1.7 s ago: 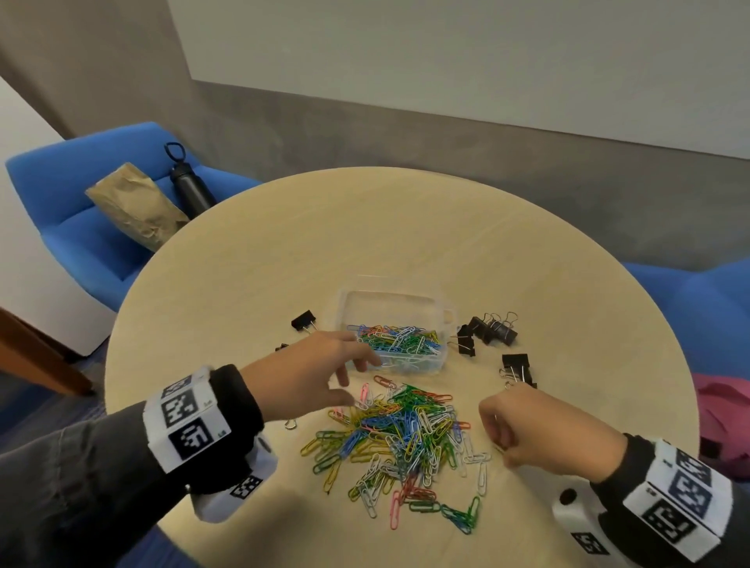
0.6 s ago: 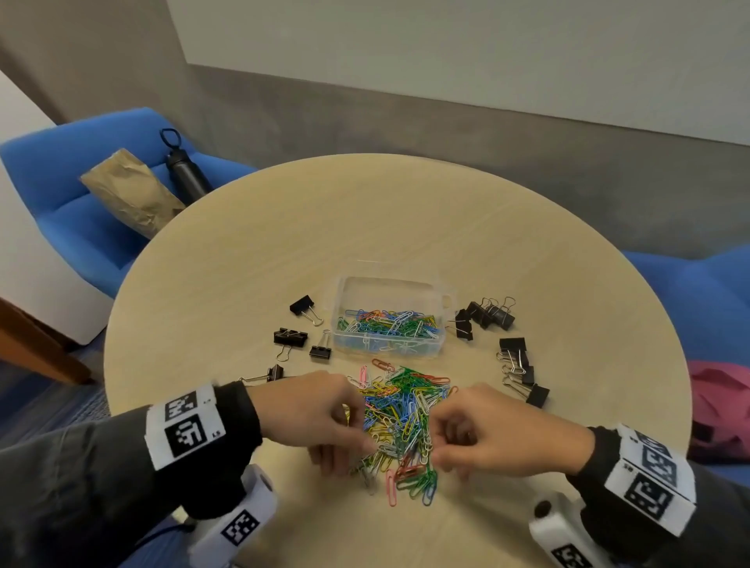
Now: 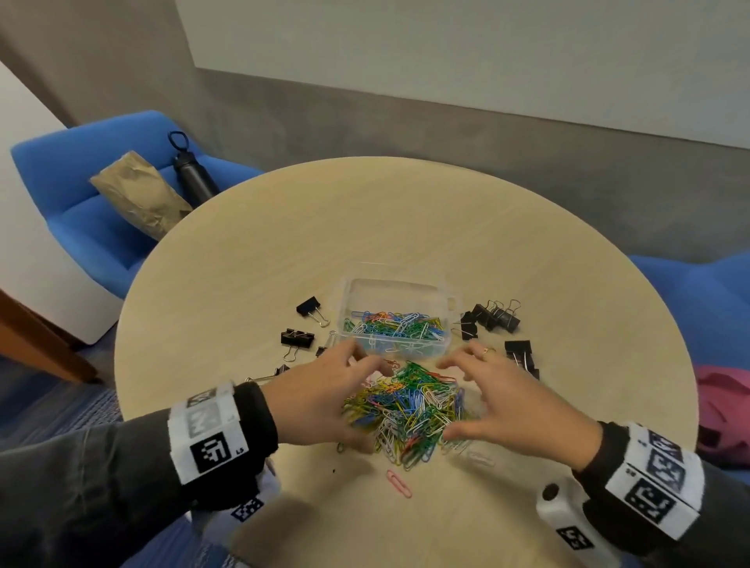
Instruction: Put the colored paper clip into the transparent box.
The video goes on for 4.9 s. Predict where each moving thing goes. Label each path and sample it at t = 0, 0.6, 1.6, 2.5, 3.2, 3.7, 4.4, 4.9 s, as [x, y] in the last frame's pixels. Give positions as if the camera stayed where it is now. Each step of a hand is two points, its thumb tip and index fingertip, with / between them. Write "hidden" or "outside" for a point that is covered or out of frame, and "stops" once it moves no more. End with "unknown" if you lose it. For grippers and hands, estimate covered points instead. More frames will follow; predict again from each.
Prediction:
bunch of colored paper clips: hidden [396, 376] [381, 302] hidden hidden hidden hidden hidden
left hand: [382, 446]/[399, 372] [392, 382]/[411, 367] [381, 309]/[392, 295] [381, 318]/[366, 319] [397, 416]/[409, 362] [371, 414]/[359, 359] [382, 388]/[394, 372] [391, 330]/[399, 321]
right hand: [437, 436]/[429, 369] [429, 391]/[418, 371] [424, 311]/[408, 297] [403, 346]/[413, 337] [416, 426]/[397, 367] [471, 462]/[443, 370] [429, 396]/[419, 389] [437, 313]/[431, 309]

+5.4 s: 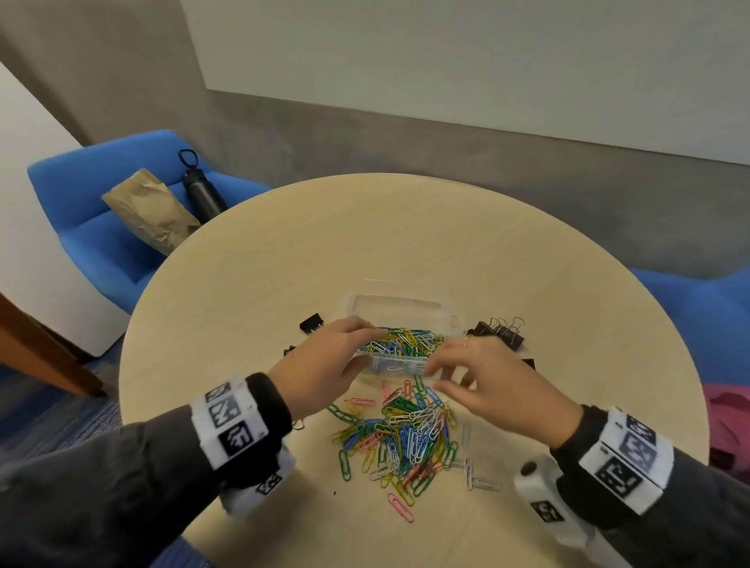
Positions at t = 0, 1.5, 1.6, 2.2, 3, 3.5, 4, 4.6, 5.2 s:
pile of colored paper clips: [402, 438] [404, 428] [397, 428] [397, 428] [397, 428] [397, 428] [394, 424] [413, 433] [412, 436]
bunch of colored paper clips: hidden [376, 398] [371, 396] [382, 384] hidden hidden hidden hidden hidden
left hand: [371, 352]/[391, 326] [382, 404]/[391, 392] [381, 400]/[390, 389] [384, 386]/[397, 375] [359, 329]/[383, 306] [323, 389]/[346, 391] [345, 438]/[371, 396] [411, 436]/[416, 380] [384, 471]/[414, 402]
right hand: [430, 381]/[419, 378] [437, 403]/[424, 384] [438, 386]/[426, 370] [434, 336]/[421, 326] [427, 380]/[415, 375] [423, 402]/[408, 386] [434, 447]/[408, 394] [428, 434]/[408, 404] [461, 494]/[441, 422]

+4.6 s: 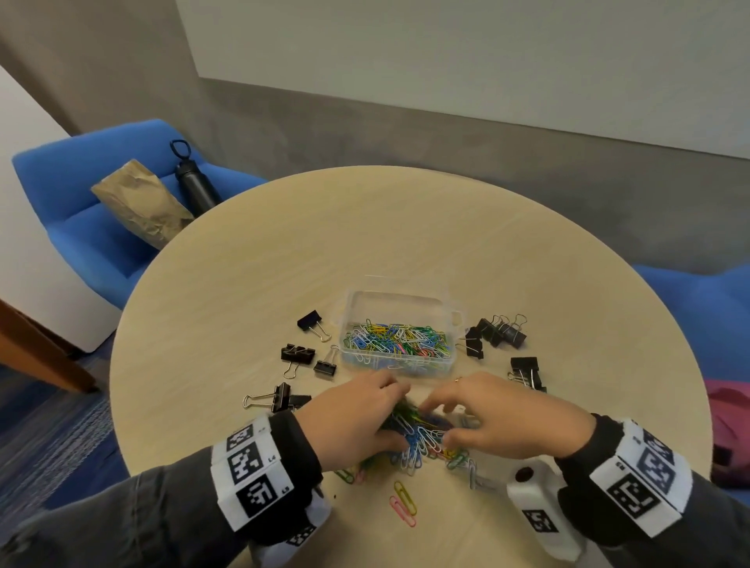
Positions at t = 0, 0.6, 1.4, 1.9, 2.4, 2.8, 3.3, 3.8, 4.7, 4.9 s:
pile of colored paper clips: [416, 436] [415, 438] [396, 455] [393, 459] [393, 459] [393, 459] [393, 459] [393, 459] [410, 461] [410, 446]
bunch of colored paper clips: hidden hidden [384, 408] [390, 312] hidden hidden hidden hidden hidden hidden
bunch of colored paper clips: hidden hidden [443, 422] [425, 323] hidden hidden hidden hidden hidden hidden
left hand: [413, 437]/[418, 379] [386, 474]/[416, 402] [385, 411]/[393, 408] [384, 311]/[400, 303] [370, 334]/[383, 337] [386, 351]/[390, 342] [338, 455]/[388, 405] [334, 468]/[361, 405] [394, 501]/[416, 395] [392, 446]/[397, 410]
right hand: [431, 436]/[410, 405] [465, 497]/[443, 422] [450, 421]/[449, 419] [427, 327]/[421, 319] [435, 343]/[415, 346] [436, 349]/[412, 347] [436, 424]/[410, 394] [496, 480]/[475, 427] [410, 511]/[404, 414] [415, 452]/[408, 416]

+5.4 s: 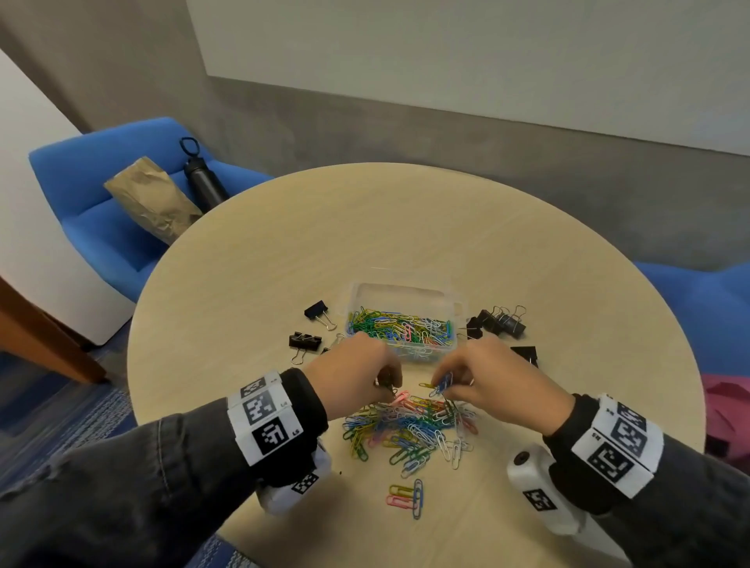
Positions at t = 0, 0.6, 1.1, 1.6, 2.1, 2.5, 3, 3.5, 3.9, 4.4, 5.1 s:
bunch of colored paper clips: [387, 384] [374, 366] hidden hidden hidden hidden hidden hidden hidden hidden hidden
bunch of colored paper clips: [443, 384] [441, 322] hidden hidden hidden hidden hidden hidden hidden hidden hidden
bunch of colored paper clips: hidden hidden hidden hidden hidden [394, 417] [393, 402] [389, 390] [407, 297] hidden hidden
bunch of colored paper clips: hidden hidden hidden hidden hidden [436, 427] [444, 385] hidden hidden hidden hidden
left hand: [397, 391]/[403, 382] [393, 362]/[398, 358] [408, 308]/[421, 299] [377, 314]/[387, 318] [382, 446]/[395, 367] [400, 453]/[410, 394] [397, 405]/[406, 396] [397, 402]/[400, 393] [413, 305]/[413, 300] [388, 324]/[404, 329] [423, 471]/[426, 368]
right hand: [437, 394]/[426, 386] [454, 316]/[428, 306] [470, 326]/[440, 324] [436, 328]/[431, 332] [455, 445]/[440, 381] [424, 451]/[423, 413] [432, 392]/[431, 389] [416, 301]/[405, 286] [447, 324]/[436, 317] [444, 333]/[428, 330] [465, 477]/[448, 400]

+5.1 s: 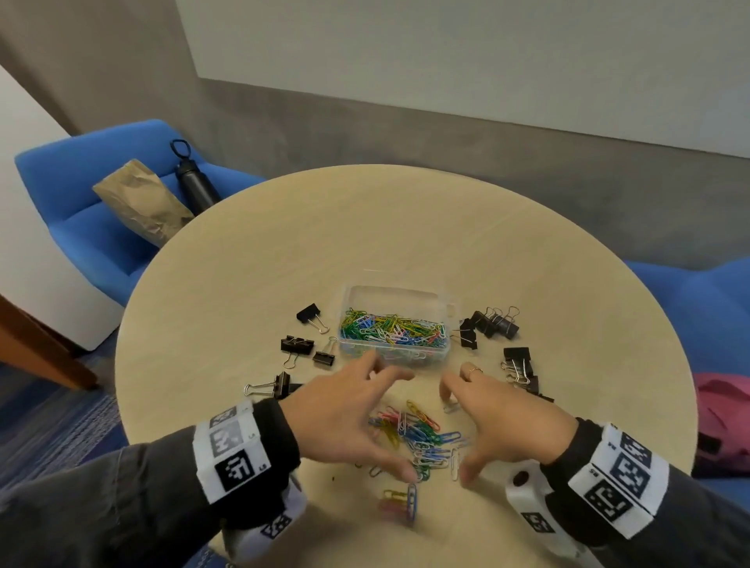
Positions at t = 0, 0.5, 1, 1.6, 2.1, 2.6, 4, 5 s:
pile of colored paper clips: [412, 438] [421, 441] [409, 437] [397, 440] stops
bunch of colored paper clips: hidden hidden [397, 414] [402, 392] [397, 329] hidden hidden hidden
bunch of colored paper clips: hidden hidden hidden hidden hidden hidden [379, 406] [386, 326]
left hand: [416, 476]/[419, 371] [418, 470]/[418, 402] [393, 407]/[402, 405] [404, 391]/[402, 388] [393, 319]/[400, 312] [396, 337]/[404, 331] [379, 409]/[386, 403] [390, 318]/[389, 321]
right hand: [459, 481]/[441, 403] [438, 454]/[437, 434] [443, 428]/[442, 425] [429, 325]/[417, 309] [437, 346]/[432, 339] [427, 422]/[416, 384] [440, 322]/[421, 301] [448, 434]/[445, 438]

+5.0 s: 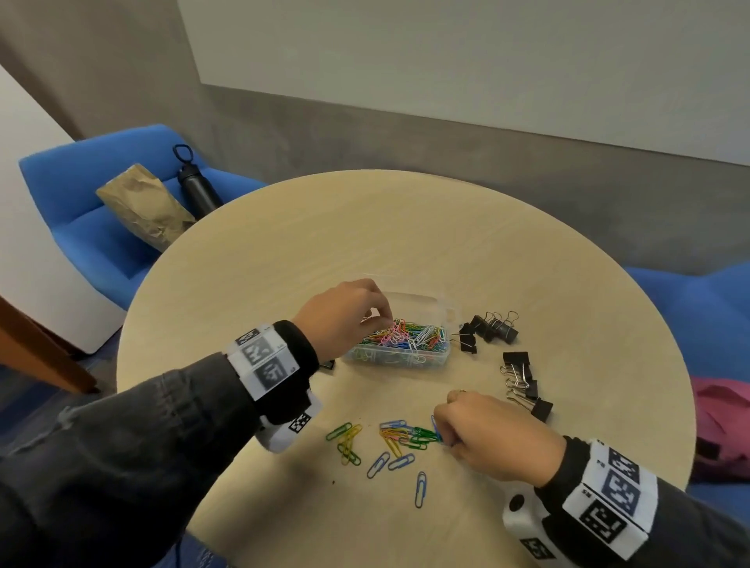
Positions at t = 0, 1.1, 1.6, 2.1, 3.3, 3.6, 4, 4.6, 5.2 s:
pile of colored paper clips: [393, 444] [398, 443] [394, 452] stops
left hand: [391, 322]/[390, 325] [365, 436]/[385, 412] [367, 431]/[380, 418] [369, 421]/[375, 416] [387, 415]/[368, 395] [362, 488]/[354, 457] [359, 454]/[367, 442] [397, 483]/[373, 452] [376, 422]/[366, 426]
right hand: [448, 437]/[445, 441] [409, 447]/[404, 419] [419, 430]/[411, 430] [424, 390]/[415, 390] [424, 426]/[424, 420] [426, 436]/[422, 443] [422, 499]/[416, 485] [427, 383]/[455, 411] [398, 477]/[404, 445]

